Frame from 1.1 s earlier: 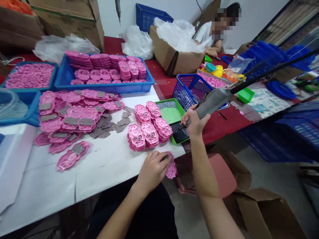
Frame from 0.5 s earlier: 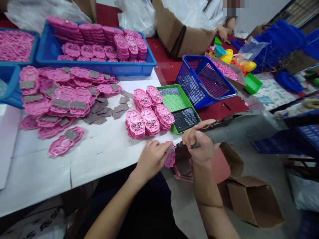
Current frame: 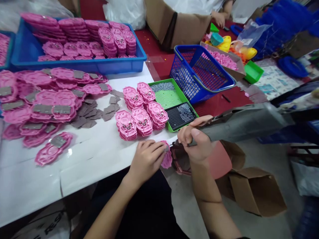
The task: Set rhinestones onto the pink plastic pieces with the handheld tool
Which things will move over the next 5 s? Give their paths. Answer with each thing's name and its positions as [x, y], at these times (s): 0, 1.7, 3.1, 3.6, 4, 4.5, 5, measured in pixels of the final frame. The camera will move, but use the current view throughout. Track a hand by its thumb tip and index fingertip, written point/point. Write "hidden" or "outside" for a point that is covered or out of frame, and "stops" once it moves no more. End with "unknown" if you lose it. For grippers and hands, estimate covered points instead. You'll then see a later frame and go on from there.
grey electric screwdriver: [237, 125] hidden hidden hidden [216, 142] [220, 133] [242, 135]

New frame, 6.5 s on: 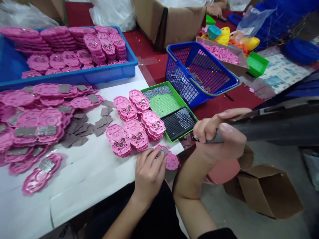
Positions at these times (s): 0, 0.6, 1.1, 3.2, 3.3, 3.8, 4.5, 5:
grey electric screwdriver: [269, 125] [246, 128] [245, 125] hidden [198, 130] [235, 109] [231, 111] [232, 108]
right hand: [224, 125]/[224, 118] [213, 128]/[217, 122] [218, 124]/[220, 116] unknown

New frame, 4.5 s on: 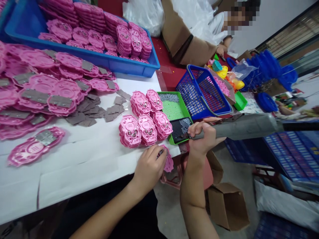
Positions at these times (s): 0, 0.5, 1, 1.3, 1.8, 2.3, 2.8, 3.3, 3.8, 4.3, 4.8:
grey electric screwdriver: [234, 128] [234, 126] [226, 151] [221, 147] [212, 148] [256, 149] [246, 122] [237, 116] [245, 119] [263, 155] [261, 161]
left hand: [165, 155]/[168, 152] [165, 156]/[167, 147] [162, 156]/[166, 143] [160, 156]/[166, 143] [160, 157]/[166, 143] [164, 157]/[168, 152] [166, 158]/[170, 156] [166, 158]/[170, 156] [165, 158]/[169, 155] [170, 156]/[169, 149] [171, 158]/[171, 157]
right hand: [204, 122]/[207, 122] [207, 121]/[208, 122] [187, 145]/[192, 141] [184, 141]/[189, 139] [173, 144]/[178, 142] [207, 142]/[211, 138] [219, 113]/[217, 117] [212, 110]/[213, 112] [219, 112]/[218, 114] [218, 147]/[223, 143] [210, 153]/[215, 151]

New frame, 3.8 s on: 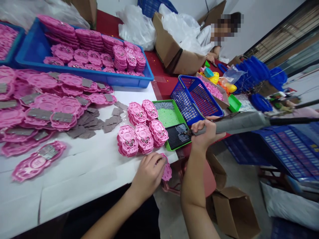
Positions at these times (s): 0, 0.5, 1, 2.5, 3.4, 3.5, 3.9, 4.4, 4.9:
grey electric screwdriver: [232, 124] [246, 158] [244, 164] [215, 145] [242, 159] [244, 167] [243, 172] [241, 175] [229, 166]
pink plastic piece with grey plate: [165, 168] [166, 160] stops
left hand: [163, 165]/[167, 161] [168, 162]/[167, 155] [168, 165]/[168, 164] [166, 166]/[169, 164] [166, 167]/[170, 165] [166, 167]/[169, 166] [169, 169]/[166, 169] [171, 170]/[169, 169] [167, 166]/[168, 158]
right hand: [209, 119]/[208, 120] [208, 152]/[212, 149] [201, 159]/[204, 156] [187, 139]/[190, 139] [205, 155]/[207, 151] [205, 160]/[206, 156] [199, 165]/[202, 163] [199, 165]/[203, 162] [194, 157]/[196, 155]

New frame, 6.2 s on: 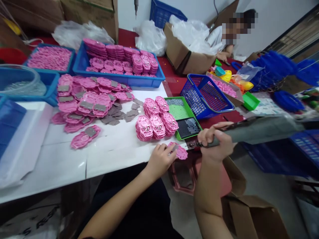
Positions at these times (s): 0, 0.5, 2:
grey electric screwdriver: [247, 132] [240, 146] [250, 150]
pink plastic piece with grey plate: [177, 151] [163, 174] [109, 123]
left hand: [176, 155]/[176, 151] [150, 177]/[154, 174] [150, 138]/[147, 116]
right hand: [215, 130]/[217, 128] [223, 141]/[225, 138] [223, 144]/[223, 141]

